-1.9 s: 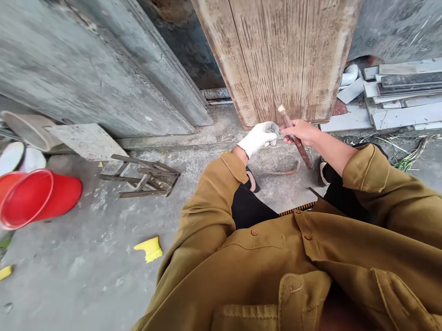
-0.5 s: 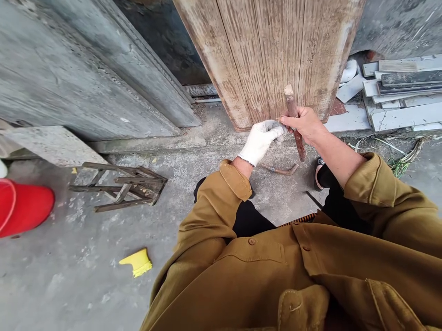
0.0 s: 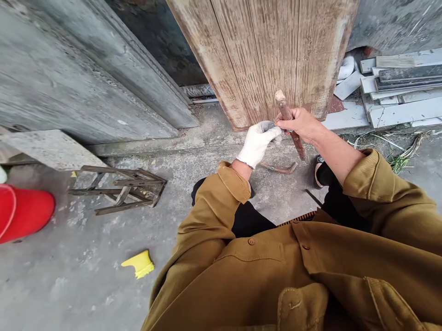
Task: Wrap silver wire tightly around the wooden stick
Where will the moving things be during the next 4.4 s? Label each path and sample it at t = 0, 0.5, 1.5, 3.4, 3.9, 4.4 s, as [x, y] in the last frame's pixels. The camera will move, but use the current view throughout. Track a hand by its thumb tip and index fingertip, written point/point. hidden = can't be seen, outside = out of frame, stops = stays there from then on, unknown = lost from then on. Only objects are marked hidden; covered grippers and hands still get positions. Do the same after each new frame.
straight reddish wooden stick: [291, 126] [287, 131] [281, 148] hidden [288, 127] [249, 168]
left hand: [283, 127]/[279, 131] [277, 131]/[275, 125] [261, 131]/[265, 130] [279, 125]/[275, 113] [279, 136]/[277, 126] [250, 176]/[246, 162]

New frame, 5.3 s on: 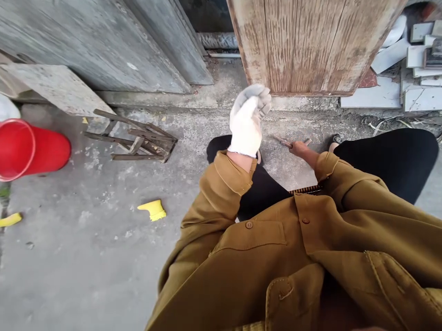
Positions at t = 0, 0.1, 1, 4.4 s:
straight reddish wooden stick: [301, 145] [294, 154] [300, 167] [300, 167]
left hand: [255, 98]/[260, 91] [259, 92]/[264, 85] [256, 108]/[262, 104] [272, 126]/[273, 125]
right hand: [290, 148]/[290, 149] [290, 157]/[291, 158] unknown

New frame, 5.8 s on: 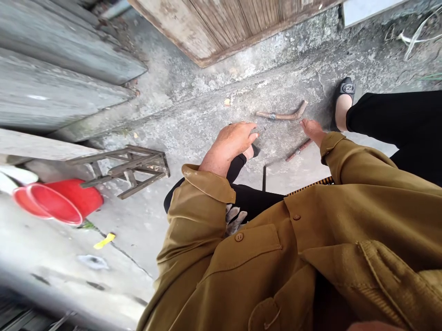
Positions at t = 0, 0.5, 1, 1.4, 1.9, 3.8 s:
straight reddish wooden stick: [299, 150] [299, 150] [299, 150] [299, 150] [299, 150] [302, 129]
bent wooden stick: [285, 117] [285, 117] [285, 111] [282, 132] [277, 137] [277, 137]
thin silver wire: [271, 116] [271, 116] [280, 116] [302, 94] [273, 89] [245, 87]
left hand: [255, 135]/[258, 130] [258, 134]/[262, 127] [286, 138]/[300, 111] [271, 118]/[278, 121] [268, 94]/[265, 97] [241, 84]/[240, 89]

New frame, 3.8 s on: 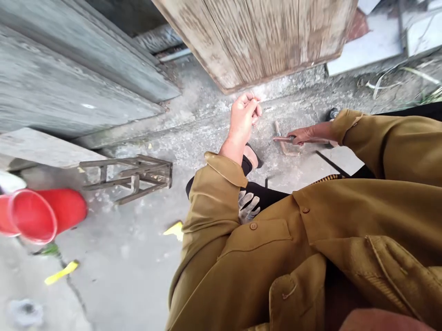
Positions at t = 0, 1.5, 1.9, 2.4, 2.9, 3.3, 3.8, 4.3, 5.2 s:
straight reddish wooden stick: [301, 140] [295, 61] [273, 69] [291, 82] [292, 83] [299, 101] [310, 101] [314, 87] [290, 108]
thin silver wire: [261, 101] [269, 74] [262, 75] [267, 72] [260, 71] [270, 90] [277, 82] [288, 82] [277, 93]
left hand: [259, 98]/[259, 100] [261, 82]/[265, 71] [260, 72]/[261, 73] [264, 68]/[262, 73] [254, 64]/[260, 67] [263, 63]/[262, 78] [272, 63]/[267, 82] [282, 76]/[280, 88] [270, 81]/[277, 61]
right hand: [292, 144]/[290, 143] [286, 39]/[273, 24] [274, 83]/[257, 55] [278, 85]/[268, 69] [275, 79]/[274, 83] [282, 75]/[275, 92] [292, 44]/[282, 70] [289, 66]/[295, 64] [266, 86]/[271, 88]

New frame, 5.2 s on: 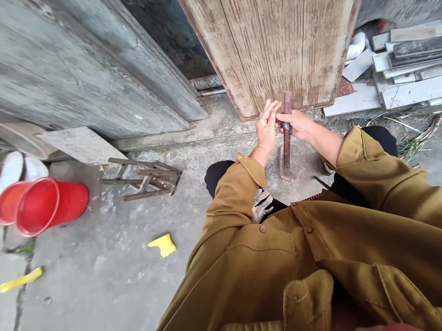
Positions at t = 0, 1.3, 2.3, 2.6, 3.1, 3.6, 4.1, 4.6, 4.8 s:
straight reddish wooden stick: [287, 130] [306, 118] [303, 121] [303, 120] [300, 116] [298, 119] [300, 120] [295, 128] [299, 126]
left hand: [275, 112]/[281, 100] [283, 113]/[281, 120] [277, 123]/[279, 125] [279, 118]/[276, 122] [275, 110]/[272, 115] [278, 115]/[276, 121] [276, 113]/[277, 118] [279, 119]/[276, 125] [283, 126]/[280, 130]
right hand: [271, 114]/[276, 116] [287, 121]/[290, 113] [282, 123]/[288, 116] [282, 122]/[289, 113] [280, 114]/[286, 111] [280, 112]/[285, 110] [284, 113]/[287, 111] [282, 115]/[283, 115] [281, 121]/[284, 118]

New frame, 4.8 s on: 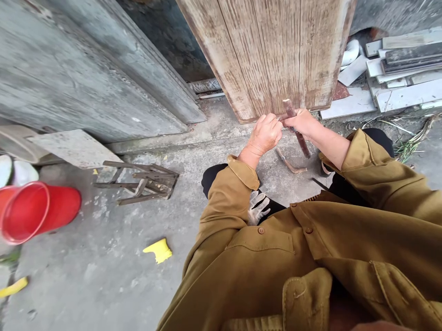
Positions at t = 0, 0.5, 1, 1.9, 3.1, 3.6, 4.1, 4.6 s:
straight reddish wooden stick: [297, 129] [304, 133] [303, 132] [298, 127] [290, 120] [291, 129] [291, 131] [292, 137]
left hand: [281, 128]/[279, 132] [287, 132]/[285, 137] [281, 131]/[280, 134] [280, 123]/[279, 124] [274, 123]/[276, 124] [276, 120]/[278, 121] [278, 119]/[277, 122] [277, 123]/[275, 128]
right hand: [279, 124]/[283, 120] [286, 134]/[293, 124] [284, 132]/[291, 125] [278, 124]/[284, 121] [280, 121]/[282, 122] [277, 119]/[280, 120] [274, 118]/[279, 119] [277, 122]/[282, 123]

